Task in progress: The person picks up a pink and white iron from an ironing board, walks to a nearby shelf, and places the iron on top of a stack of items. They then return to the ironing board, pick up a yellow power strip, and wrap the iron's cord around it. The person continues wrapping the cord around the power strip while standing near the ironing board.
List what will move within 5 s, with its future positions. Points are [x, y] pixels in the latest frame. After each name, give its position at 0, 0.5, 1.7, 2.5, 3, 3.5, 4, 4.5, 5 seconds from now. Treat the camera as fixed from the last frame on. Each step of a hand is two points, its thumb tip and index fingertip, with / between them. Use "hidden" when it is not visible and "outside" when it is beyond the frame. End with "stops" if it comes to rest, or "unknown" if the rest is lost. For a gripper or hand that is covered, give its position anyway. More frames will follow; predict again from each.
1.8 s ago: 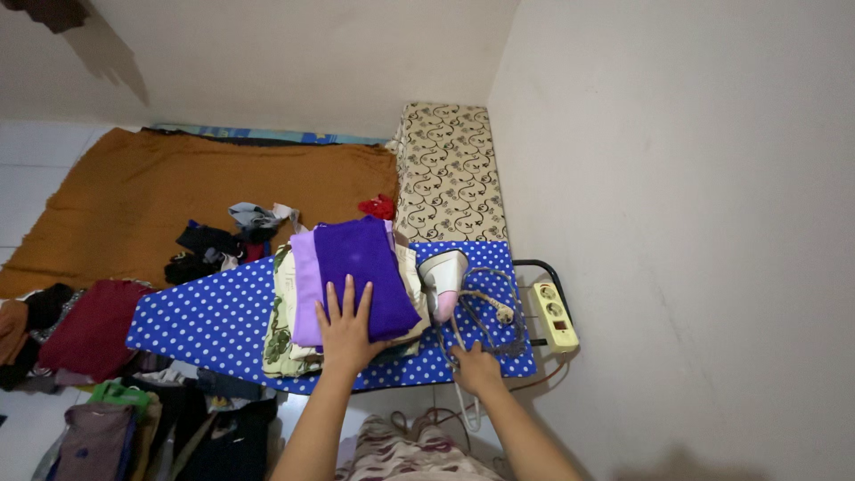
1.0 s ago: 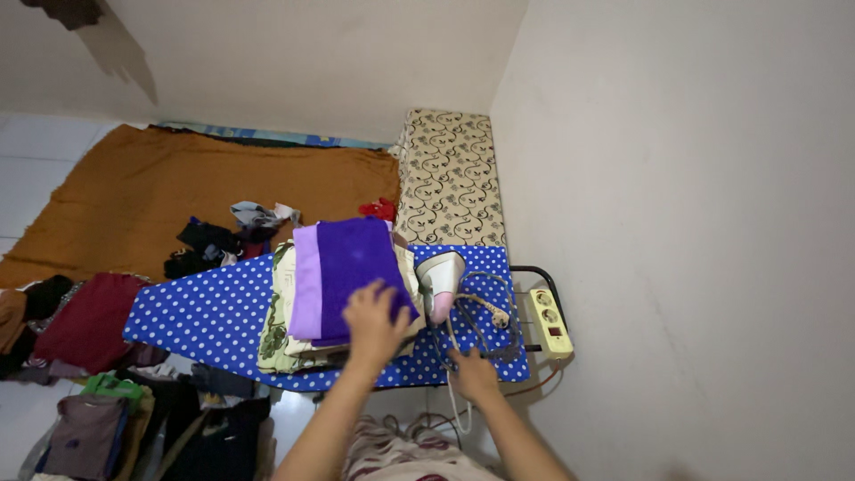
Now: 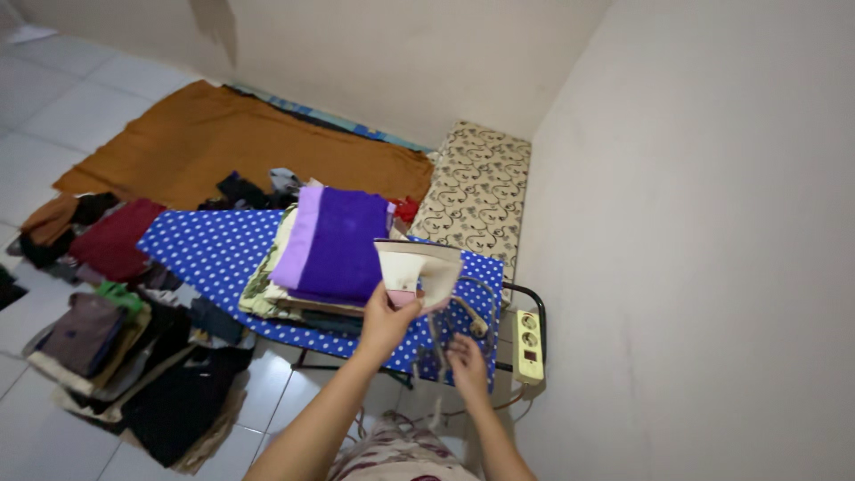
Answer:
pink and white iron: [418, 275] [282, 292] [154, 370] [174, 453] [216, 429] [204, 382] [168, 412] [172, 459] [212, 401]
left hand: [419, 301]/[410, 284] [273, 336]/[278, 303] [120, 416]/[145, 397] [102, 456]/[137, 444] [171, 451]/[197, 431] [200, 427]/[208, 407] [96, 444]/[128, 425] [112, 475]/[143, 443] [201, 451]/[195, 423]
right hand: [448, 350]/[454, 334] [388, 363]/[386, 366] outside [310, 411]/[313, 390] [278, 394]/[281, 378] [260, 412]/[276, 394] [290, 399]/[288, 394] [257, 387]/[256, 365] [210, 423]/[202, 394]

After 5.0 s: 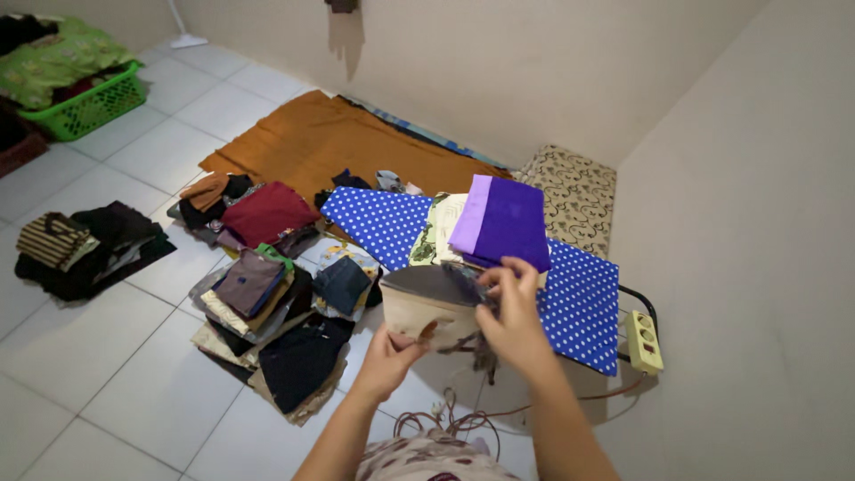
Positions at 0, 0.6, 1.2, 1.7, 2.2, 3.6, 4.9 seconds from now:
pink and white iron: [436, 309] [393, 293] [383, 340] [381, 356] [311, 331] [117, 224] outside
left hand: [423, 348]/[415, 326] [378, 329]/[374, 315] [336, 376]/[342, 350] [363, 385]/[358, 371] [320, 350]/[309, 340] [89, 248]/[112, 233] outside
right hand: [483, 307]/[486, 280] [428, 376]/[437, 338] [394, 319]/[385, 308] [406, 280]/[401, 272] [357, 285]/[353, 264] [102, 202]/[114, 207] [54, 97]/[50, 101]

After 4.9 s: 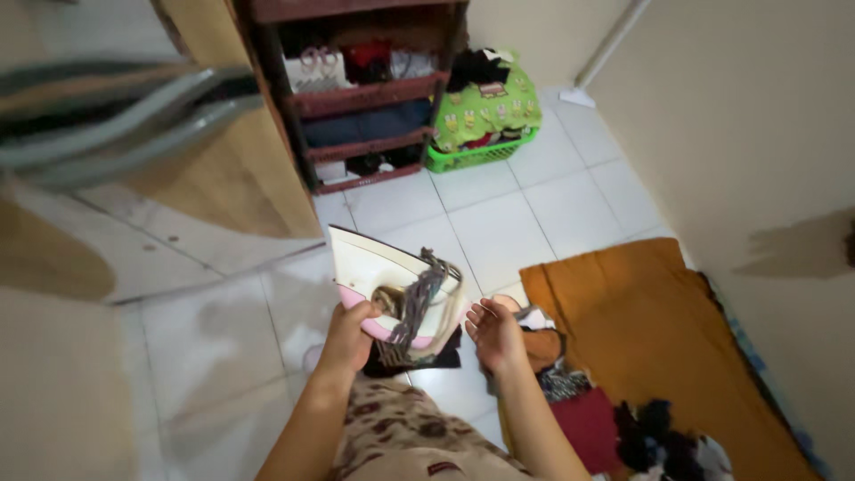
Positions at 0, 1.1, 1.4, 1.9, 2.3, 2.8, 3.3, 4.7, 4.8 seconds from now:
pink and white iron: [393, 290] [299, 77] outside outside outside outside outside outside outside
left hand: [374, 309]/[380, 289] [325, 140]/[331, 134] [345, 37]/[347, 22] outside outside outside outside outside outside
right hand: [492, 306]/[485, 307] [391, 116]/[393, 105] [458, 56]/[454, 53] outside outside outside outside outside outside

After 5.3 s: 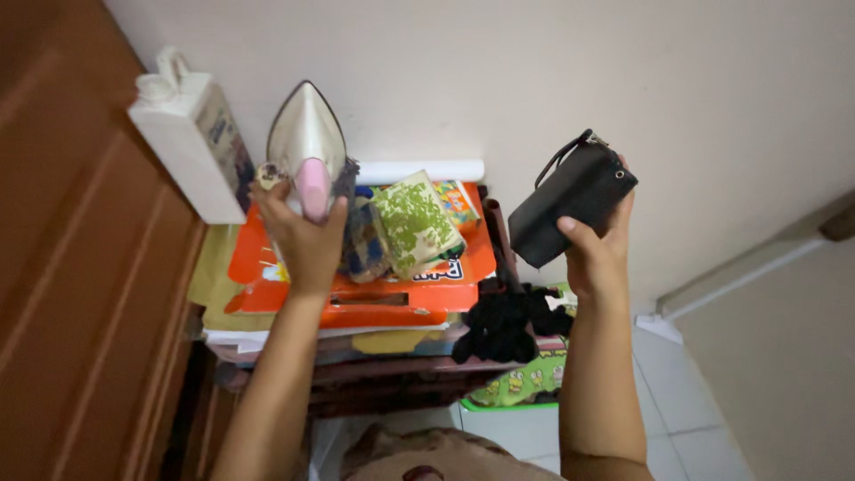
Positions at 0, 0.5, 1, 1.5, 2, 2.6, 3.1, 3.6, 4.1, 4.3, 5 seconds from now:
pink and white iron: [309, 158] [315, 195] [315, 195] [315, 195] [315, 195] [315, 195] [315, 195] [315, 195] [315, 195] [315, 195] hidden
black wallet with gold clasp: [572, 202] [484, 217] [362, 237] [328, 234] [328, 234] [328, 234] [328, 234] [328, 234] [328, 234] [328, 234] hidden
black fuzzy fabric bundle: [505, 325] [505, 325] [505, 325] [511, 343] [559, 238] [328, 269] [269, 253] [250, 207] [223, 228] [222, 246] hidden
left hand: [342, 202]/[283, 183] [273, 211]/[263, 203] [369, 283]/[342, 258] [390, 318]/[380, 304] [346, 311]/[329, 299] [360, 297]/[327, 262] [322, 291]/[271, 261] [241, 228]/[203, 207] [279, 268]/[218, 233] [292, 287]/[220, 260] outside
right hand: [562, 224]/[616, 159] [486, 228]/[507, 176] [494, 247]/[500, 217] [522, 348]/[530, 318] [579, 243]/[599, 214] [392, 300]/[399, 248] [529, 254]/[538, 239] [528, 253]/[532, 242] [487, 275]/[488, 262] [452, 287]/[456, 273] outside

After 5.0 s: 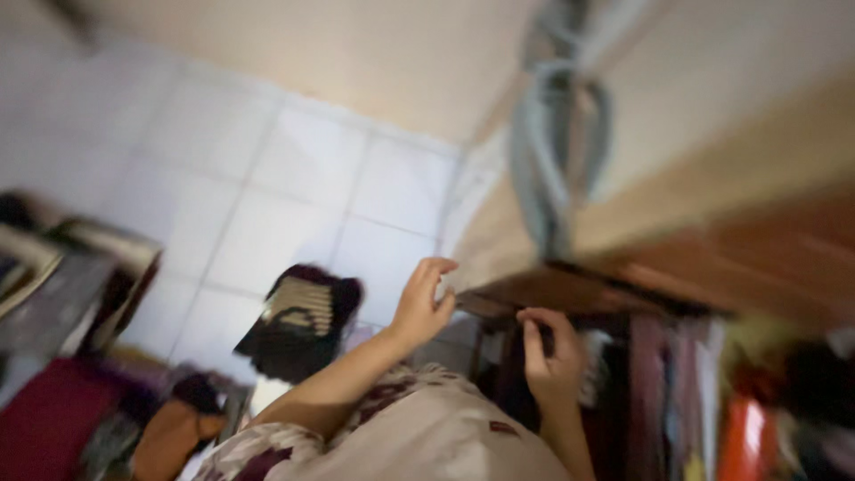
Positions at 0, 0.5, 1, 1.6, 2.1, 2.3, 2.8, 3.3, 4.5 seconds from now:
left hand: [449, 292]/[453, 266] [194, 269]/[179, 256] outside outside outside outside outside outside outside
right hand: [533, 322]/[532, 314] [241, 233]/[234, 224] [72, 139]/[67, 139] outside outside outside outside outside outside

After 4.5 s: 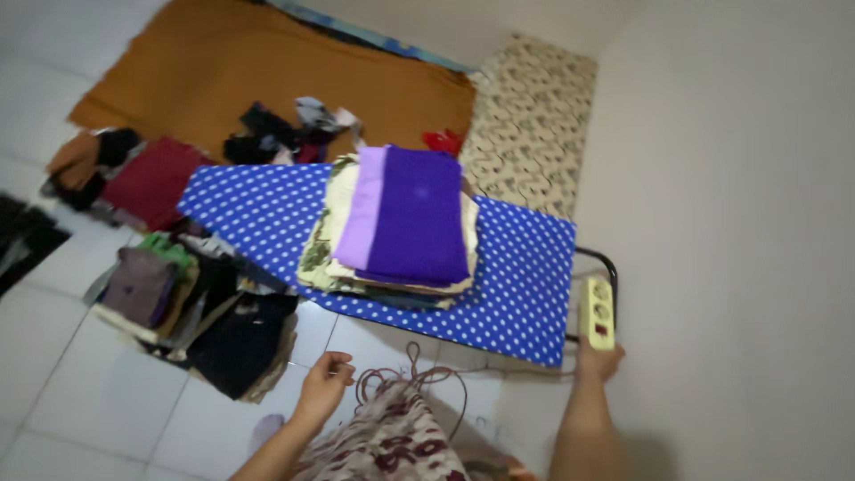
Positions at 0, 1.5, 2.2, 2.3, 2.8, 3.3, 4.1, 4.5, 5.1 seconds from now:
yellow power strip: [600, 313] [269, 459] [301, 402] [290, 416] outside [304, 380] outside [283, 379] [252, 388]
left hand: [349, 368]/[351, 359] [192, 447]/[204, 348] [226, 410]/[278, 407] [223, 418]/[277, 429] outside [254, 398]/[273, 367] outside/[237, 460] [252, 395]/[242, 353] [132, 411]/[206, 397]
right hand: [581, 328]/[615, 339] outside [289, 477]/[284, 461] [287, 471]/[282, 464] [383, 422]/[395, 399] outside [377, 420]/[381, 421] [318, 444]/[331, 441] [335, 442]/[335, 443]

